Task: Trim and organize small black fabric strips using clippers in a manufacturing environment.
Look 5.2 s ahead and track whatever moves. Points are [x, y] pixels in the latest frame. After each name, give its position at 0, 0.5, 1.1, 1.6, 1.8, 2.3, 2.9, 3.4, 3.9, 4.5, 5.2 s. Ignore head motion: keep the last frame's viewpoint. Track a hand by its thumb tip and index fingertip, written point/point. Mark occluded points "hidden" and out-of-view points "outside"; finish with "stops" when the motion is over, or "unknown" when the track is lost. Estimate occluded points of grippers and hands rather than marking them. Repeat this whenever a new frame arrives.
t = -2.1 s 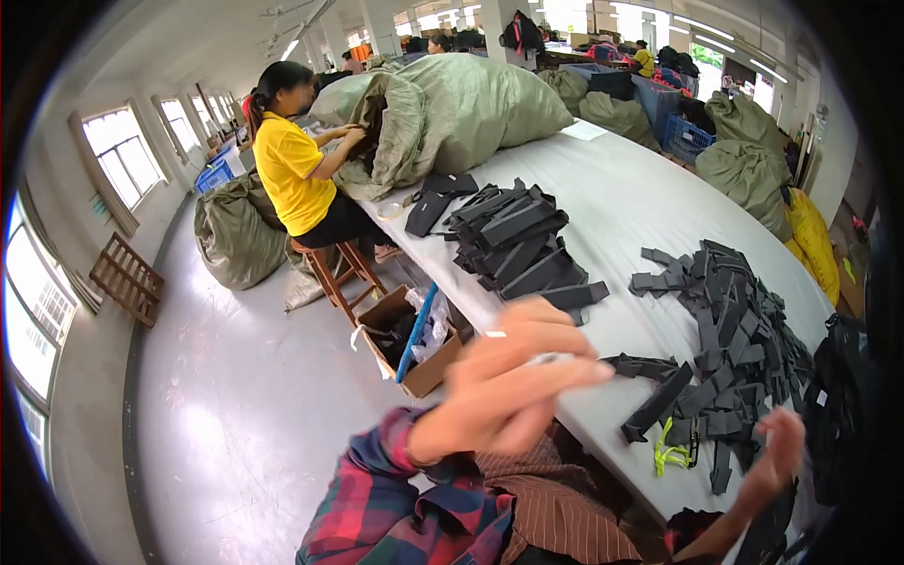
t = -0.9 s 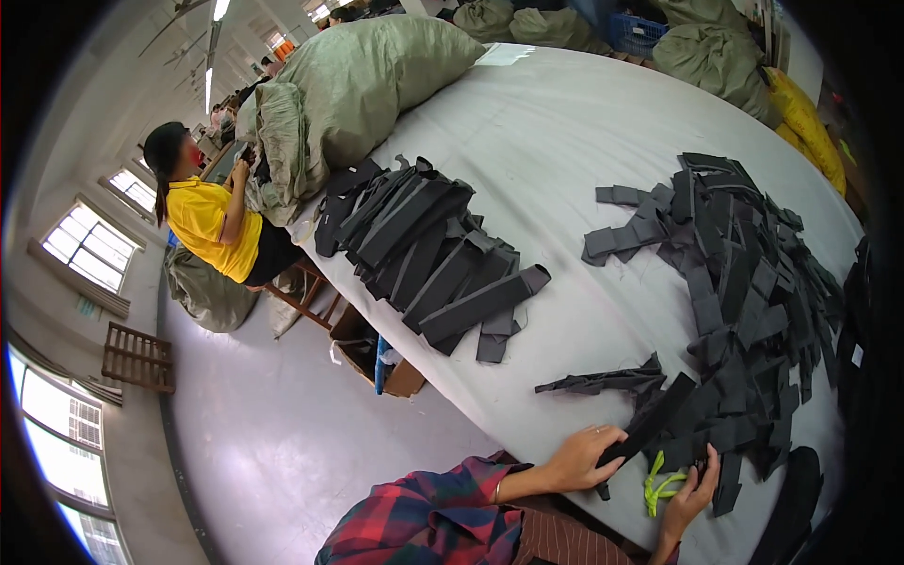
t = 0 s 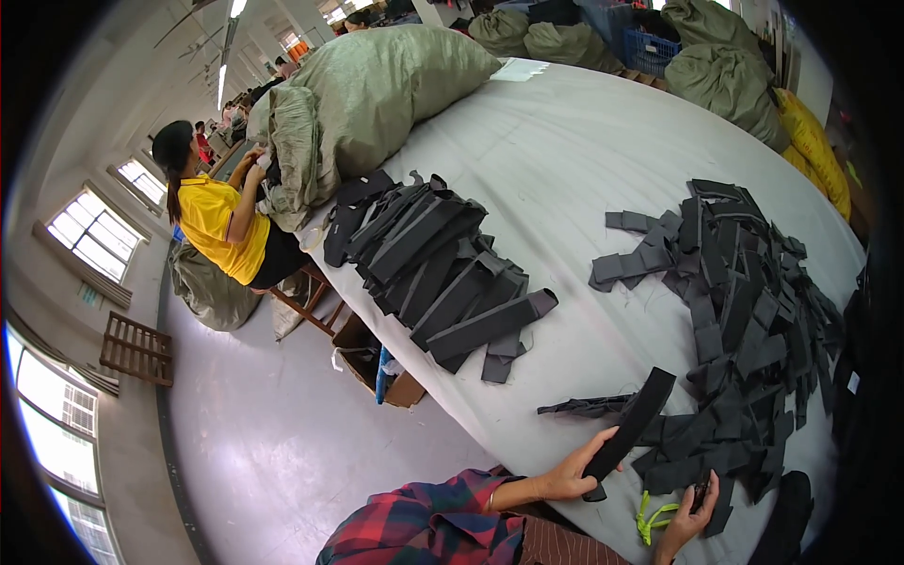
black fabric strip: [631, 425] [637, 423] [637, 416] [620, 444] [616, 428] [569, 433] [579, 443] [577, 440] [578, 443] [580, 454] [582, 459]
thread clippers with neon green ribbon: [699, 493] [698, 494] [699, 490] [700, 490] [705, 493] [604, 515] [590, 485] [555, 506] [628, 506] [649, 477] [645, 477]
left hand: [590, 479]/[620, 425] [591, 479]/[623, 420] [596, 474]/[623, 410] [585, 507]/[616, 433] [582, 486]/[604, 436] [554, 468]/[560, 449] [556, 478]/[561, 462] [555, 477]/[564, 457] [556, 477]/[563, 457] [553, 477]/[559, 465] [553, 480]/[557, 471]
right hand: [693, 490]/[712, 472] [693, 488]/[710, 470] [694, 487]/[711, 469] [698, 477]/[713, 457] [702, 479]/[722, 458] [601, 503]/[612, 486] [587, 476]/[597, 467] [557, 505]/[564, 493] [610, 485]/[629, 467] [640, 465]/[654, 452] [640, 464]/[651, 456]

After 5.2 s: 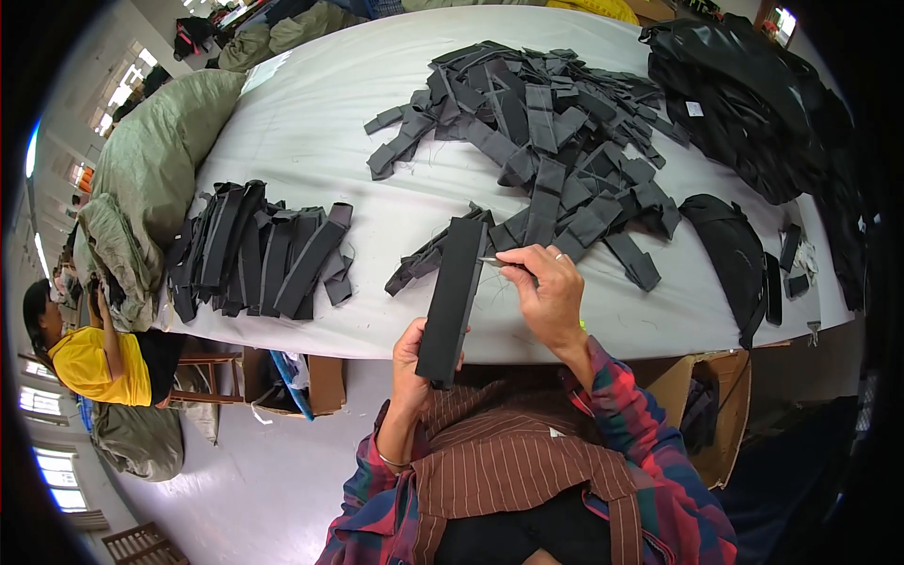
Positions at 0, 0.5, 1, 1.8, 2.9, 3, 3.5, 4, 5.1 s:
black fabric strip: [452, 301] [472, 304] [475, 309] [450, 278] [451, 310] [449, 311] [458, 311] [463, 312] [433, 289]
thread clippers with neon green ribbon: [507, 264] [507, 240] [514, 247] [518, 284] [513, 279] [508, 304] [479, 327] [480, 325] [481, 308]
left hand: [447, 338]/[445, 329] [458, 345]/[462, 333] [459, 345]/[463, 337] [454, 330]/[425, 278] [440, 326]/[442, 319] [437, 321]/[437, 314] [444, 330]/[444, 316] [449, 331]/[449, 320] [449, 324]/[437, 325]
right hand: [506, 268]/[509, 253] [504, 244]/[506, 230] [500, 258]/[502, 225] [492, 297]/[486, 285] [494, 288]/[501, 258] [491, 317]/[492, 286] [484, 334]/[478, 319] [484, 330]/[481, 317] [475, 315]/[478, 301]

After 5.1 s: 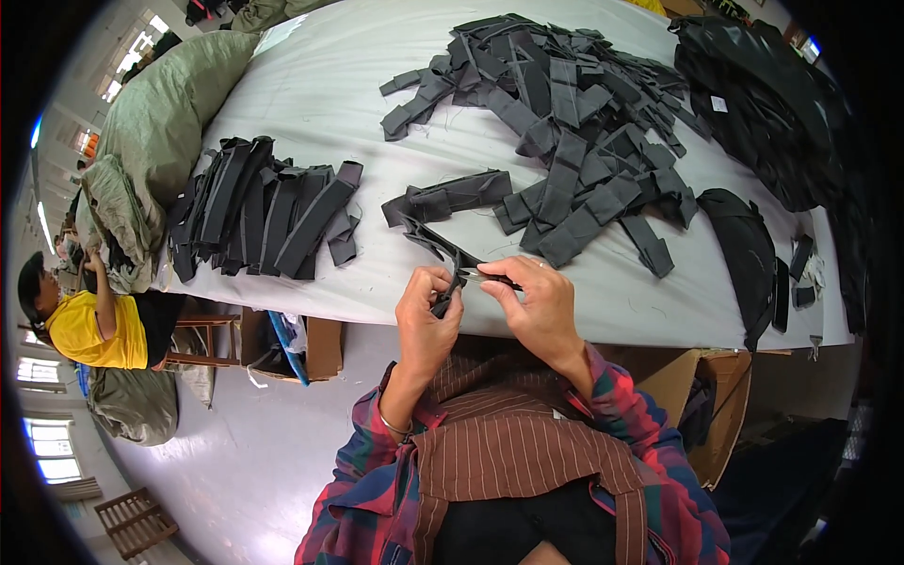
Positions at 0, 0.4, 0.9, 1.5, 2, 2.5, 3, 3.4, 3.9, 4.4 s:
black fabric strip: [442, 254] [441, 254] [440, 265] [448, 267] [448, 255] [441, 252] [455, 256] [479, 245] [503, 230] [461, 236]
thread clippers with neon green ribbon: [492, 277] [496, 277] [491, 290] [495, 295] [506, 291] [500, 278] [530, 268] [507, 256] [523, 256] [517, 243]
left hand: [457, 292]/[444, 292] [473, 302]/[449, 276] [451, 292]/[446, 264] [435, 289]/[428, 259] [479, 307]/[456, 281] [469, 308]/[463, 304] [481, 308]/[475, 303] [492, 326]/[492, 324] [485, 287]/[469, 288] [453, 290]/[461, 279]
right hand: [485, 284]/[489, 270] [490, 282]/[493, 268] [491, 296]/[492, 282] [494, 298]/[496, 292] [497, 297]/[498, 283] [495, 285]/[496, 272] [514, 274]/[512, 268] [490, 268]/[486, 236] [504, 257]/[500, 232] [498, 246]/[494, 226]

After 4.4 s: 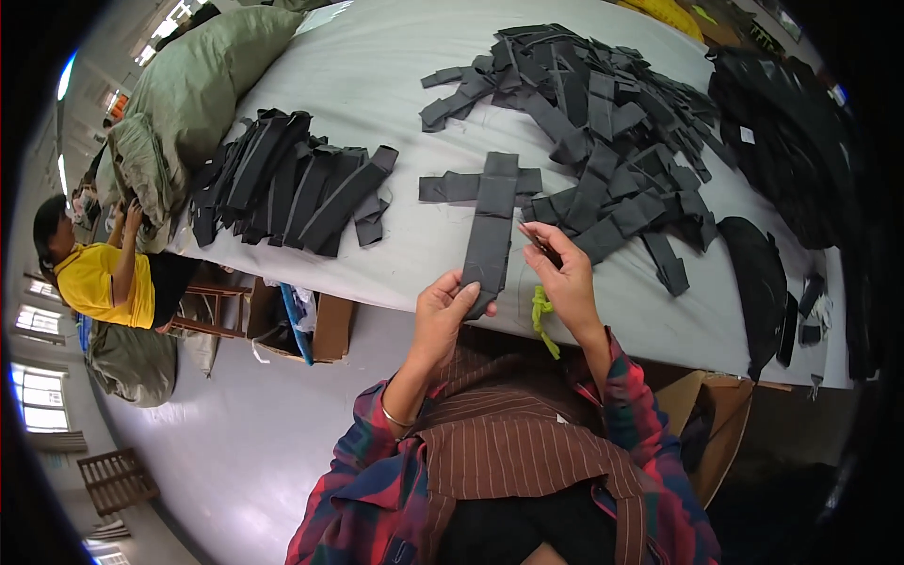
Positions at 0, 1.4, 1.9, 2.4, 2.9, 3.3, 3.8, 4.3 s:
black fabric strip: [490, 233] [497, 232] [497, 236] [493, 229] [498, 244] [493, 244] [463, 243] [462, 243]
thread clippers with neon green ribbon: [544, 247] [537, 268] [534, 271] [547, 261] [541, 294] [537, 275] [534, 308] [528, 314]
left hand: [476, 285]/[485, 276] [482, 288]/[488, 275] [481, 288]/[487, 276] [484, 288]/[490, 277] [499, 279]/[502, 280] [511, 284]/[514, 278] [493, 273]/[488, 268] [497, 281]/[491, 272]
right hand: [526, 247]/[523, 227] [535, 275]/[538, 265] [536, 276]/[536, 264] [544, 276]/[544, 256] [533, 302]/[531, 287] [521, 281]/[525, 266] [530, 317]/[531, 301] [524, 319]/[525, 309]

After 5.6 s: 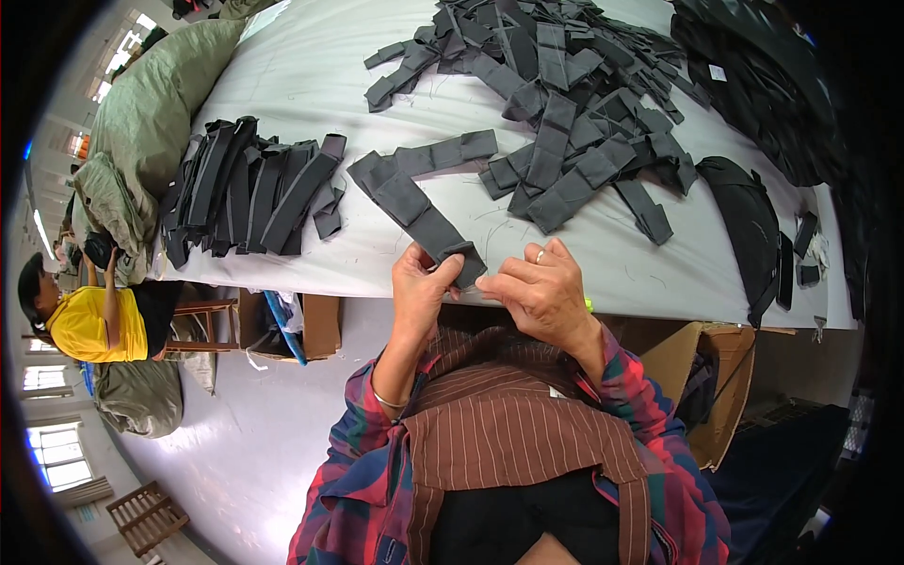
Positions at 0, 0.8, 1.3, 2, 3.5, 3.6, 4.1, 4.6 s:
black fabric strip: [417, 216] [426, 216] [431, 217] [437, 219] [459, 206] [455, 206] [435, 240] [433, 243]
thread clippers with neon green ribbon: [487, 288] [521, 251] [565, 239] [494, 269] [510, 264] [503, 269] [474, 287] [481, 280]
left hand: [459, 255]/[452, 248] [457, 253]/[460, 243] [457, 256]/[464, 242] [477, 284]/[479, 232] [457, 260]/[448, 233] [446, 239]/[444, 219] [415, 223]/[403, 218] [412, 222]/[408, 219]
right hand: [490, 294]/[486, 284] [503, 263]/[507, 246] [535, 234]/[539, 242] [485, 273]/[491, 266] [502, 267]/[494, 254] [505, 277]/[492, 261] [485, 292]/[468, 282] [488, 286]/[470, 267]

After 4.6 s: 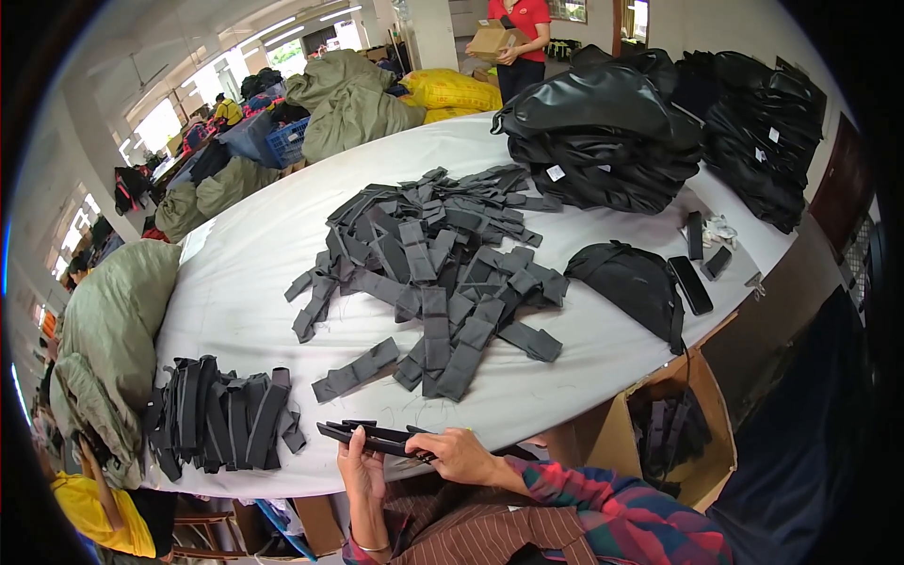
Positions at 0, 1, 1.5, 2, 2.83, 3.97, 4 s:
black fabric strip: [377, 439] [372, 431] [372, 431] [376, 427] [394, 420] [408, 462] [410, 462]
thread clippers with neon green ribbon: [424, 455] [432, 420] [412, 428] [412, 425] [430, 415] [421, 422] [422, 422]
left hand: [355, 428]/[353, 425] [378, 446]/[349, 425] [393, 451]/[357, 430] [402, 446]/[366, 426] [415, 438]/[390, 424] [388, 450]/[367, 421] [390, 450]/[369, 422]
right hand: [433, 457]/[411, 448] [430, 430]/[425, 412] [413, 433]/[410, 425] [415, 428]/[414, 423] [424, 419]/[424, 416] [430, 425]/[417, 415] [430, 424]/[417, 415]

